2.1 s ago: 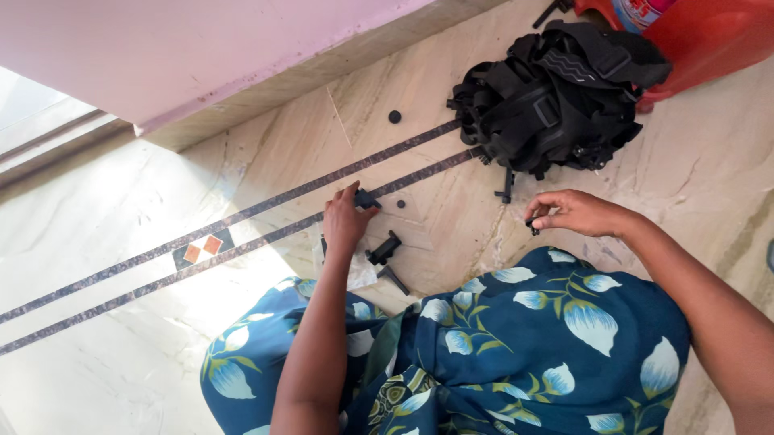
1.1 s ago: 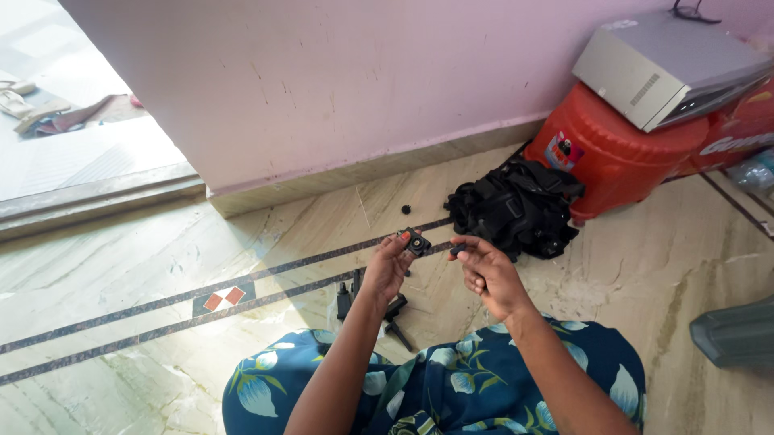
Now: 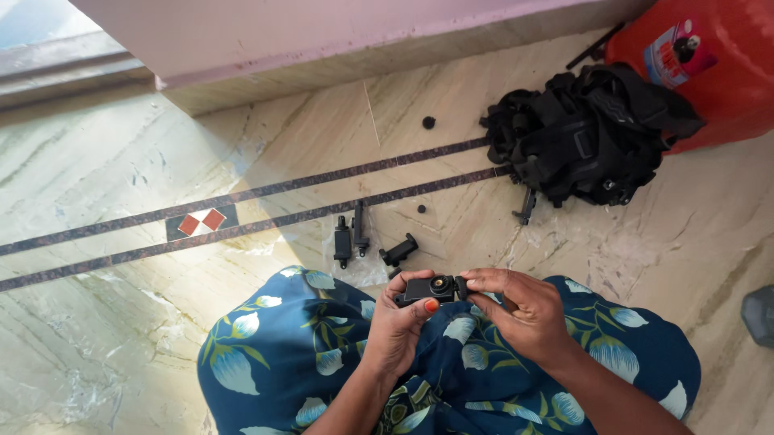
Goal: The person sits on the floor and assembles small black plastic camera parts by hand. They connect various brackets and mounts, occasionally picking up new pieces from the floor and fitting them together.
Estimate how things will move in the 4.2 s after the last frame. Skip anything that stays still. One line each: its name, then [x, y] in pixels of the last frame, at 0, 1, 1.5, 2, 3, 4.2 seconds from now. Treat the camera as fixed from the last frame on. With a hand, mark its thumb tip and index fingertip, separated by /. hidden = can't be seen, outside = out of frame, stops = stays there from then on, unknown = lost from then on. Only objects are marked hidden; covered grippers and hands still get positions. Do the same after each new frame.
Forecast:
black phone clamp: [428, 290] [433, 274] [436, 281] [435, 295] [424, 274] [398, 220]
small black mount adapter: [462, 288] [463, 289] [464, 292] [459, 298] [457, 285] [414, 221]
left hand: [434, 302]/[427, 275] [435, 298]/[429, 279] [443, 301]/[437, 280] [417, 277]/[431, 297] [420, 283]/[423, 286] [357, 218]/[350, 209]
right hand: [468, 298]/[469, 282] [464, 297]/[463, 283] [465, 280]/[475, 293] [454, 302]/[471, 296] [452, 291]/[460, 280] [418, 215]/[417, 230]

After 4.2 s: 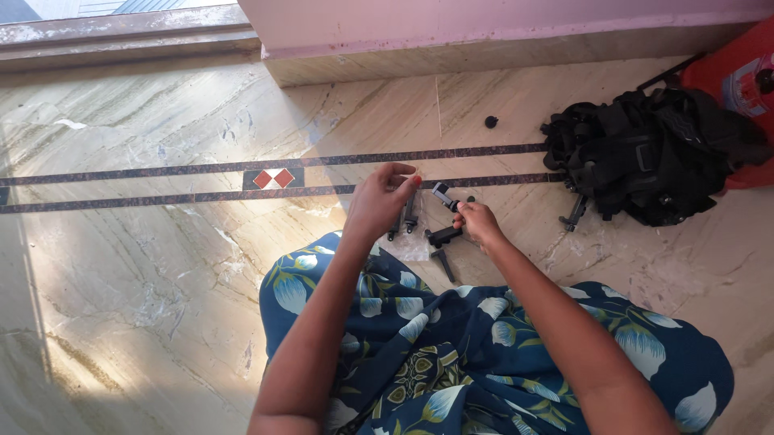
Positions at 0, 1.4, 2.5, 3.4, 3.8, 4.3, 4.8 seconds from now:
black phone clamp: [444, 197] [484, 178] [484, 178] [484, 178] [484, 178] [484, 178] hidden
black phone clamp: [394, 222] [439, 190] [454, 188] [441, 188] [432, 188] [426, 186] [441, 196]
round black mount adapter: [391, 236] [463, 188] [469, 191] [463, 186] [484, 165] [489, 167] [485, 158]
left hand: [411, 185]/[404, 178] [450, 197]/[449, 180] [457, 194]/[460, 175] [439, 172]/[436, 185] [427, 165]/[439, 178] [416, 166]/[442, 177] [426, 180]/[460, 188]
right hand: [459, 202]/[456, 216] [464, 176]/[457, 201] [467, 176]/[462, 202] [466, 180]/[458, 182] [496, 157]/[477, 162] [502, 161]/[478, 150] [487, 163]/[482, 152]

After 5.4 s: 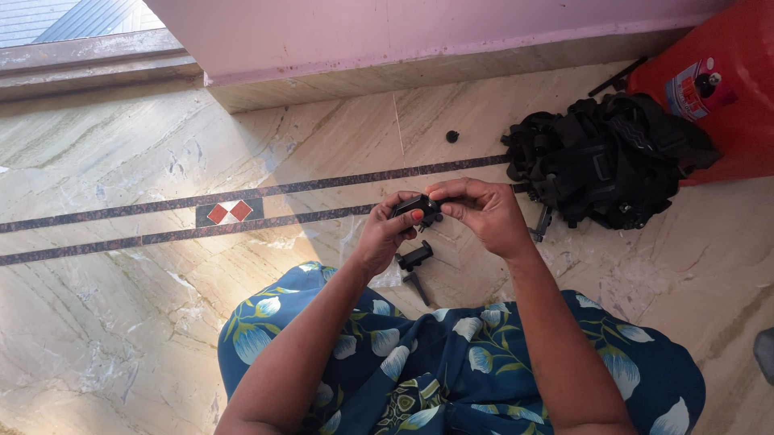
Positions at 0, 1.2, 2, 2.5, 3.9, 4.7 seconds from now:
black phone clamp: [410, 208] [413, 223] [411, 216] [410, 215] [406, 212] [386, 190]
round black mount adapter: [433, 207] [432, 215] [434, 212] [434, 211] [431, 207] [551, 135]
left hand: [419, 214]/[421, 201] [420, 220]/[424, 221] [420, 223]/[411, 214] [419, 220]/[418, 218] [421, 220]/[415, 209] [388, 178]/[389, 178]
right hand: [443, 209]/[437, 195] [440, 216]/[437, 215] [435, 208]/[426, 201] [436, 211]/[431, 200] [431, 216]/[434, 205] [567, 137]/[557, 134]

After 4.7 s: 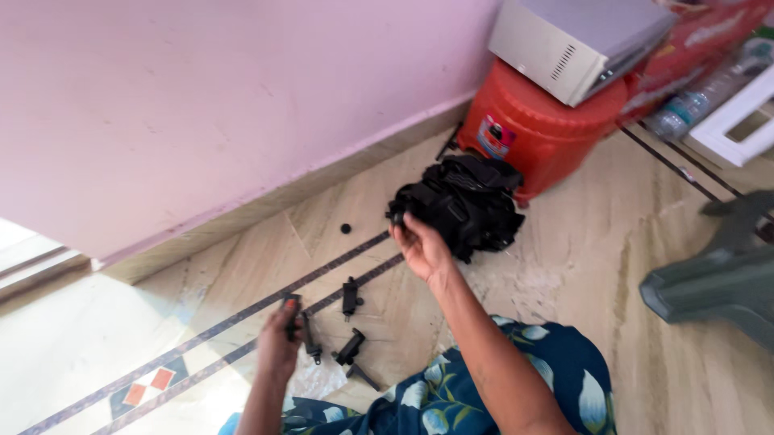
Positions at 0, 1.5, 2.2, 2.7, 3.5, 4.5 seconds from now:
black phone clamp: [291, 315] [313, 318] [309, 320] [296, 318] [325, 328] [321, 324]
round black mount adapter: [398, 219] [338, 305] [331, 307] stops
left hand: [288, 305]/[291, 303] [326, 323]/[319, 315] [321, 324]/[314, 317] [310, 319]/[304, 318] [319, 320]/[330, 326] [305, 311]/[320, 326]
right hand: [409, 216]/[402, 217] [339, 311]/[336, 302] [330, 306]/[344, 310] [420, 232]/[422, 213] [326, 313]/[341, 314] [324, 307]/[330, 310]

